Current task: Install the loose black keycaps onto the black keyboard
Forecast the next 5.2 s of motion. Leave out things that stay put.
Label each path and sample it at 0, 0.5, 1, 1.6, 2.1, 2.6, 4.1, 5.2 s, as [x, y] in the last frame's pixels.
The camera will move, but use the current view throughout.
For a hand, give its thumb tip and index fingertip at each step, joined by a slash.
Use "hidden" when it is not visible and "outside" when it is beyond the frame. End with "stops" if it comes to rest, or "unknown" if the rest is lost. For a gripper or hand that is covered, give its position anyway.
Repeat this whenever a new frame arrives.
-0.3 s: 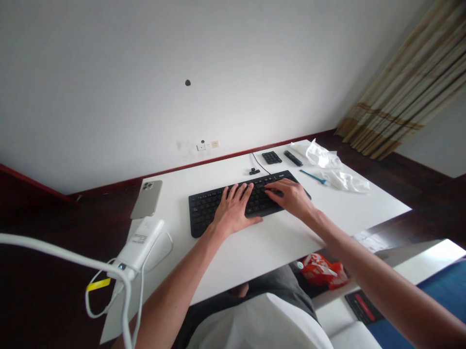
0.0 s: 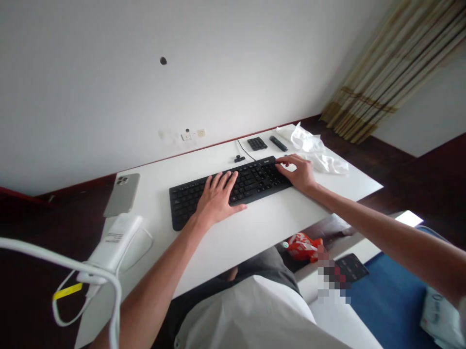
small black keycap: [277, 163] [272, 165] [273, 164] [273, 164] [273, 164] [261, 177] stops
left hand: [244, 205]/[236, 173] [244, 204]/[237, 176] [244, 204]/[237, 175] [213, 221]/[198, 196] [210, 220]/[199, 198] [211, 216]/[202, 196] stops
right hand: [276, 166]/[273, 163] [274, 167]/[271, 165] [274, 167]/[272, 165] [275, 166]/[273, 164] [275, 165]/[274, 163] [264, 179]/[262, 177] [266, 176]/[262, 176] [266, 179]/[262, 180]

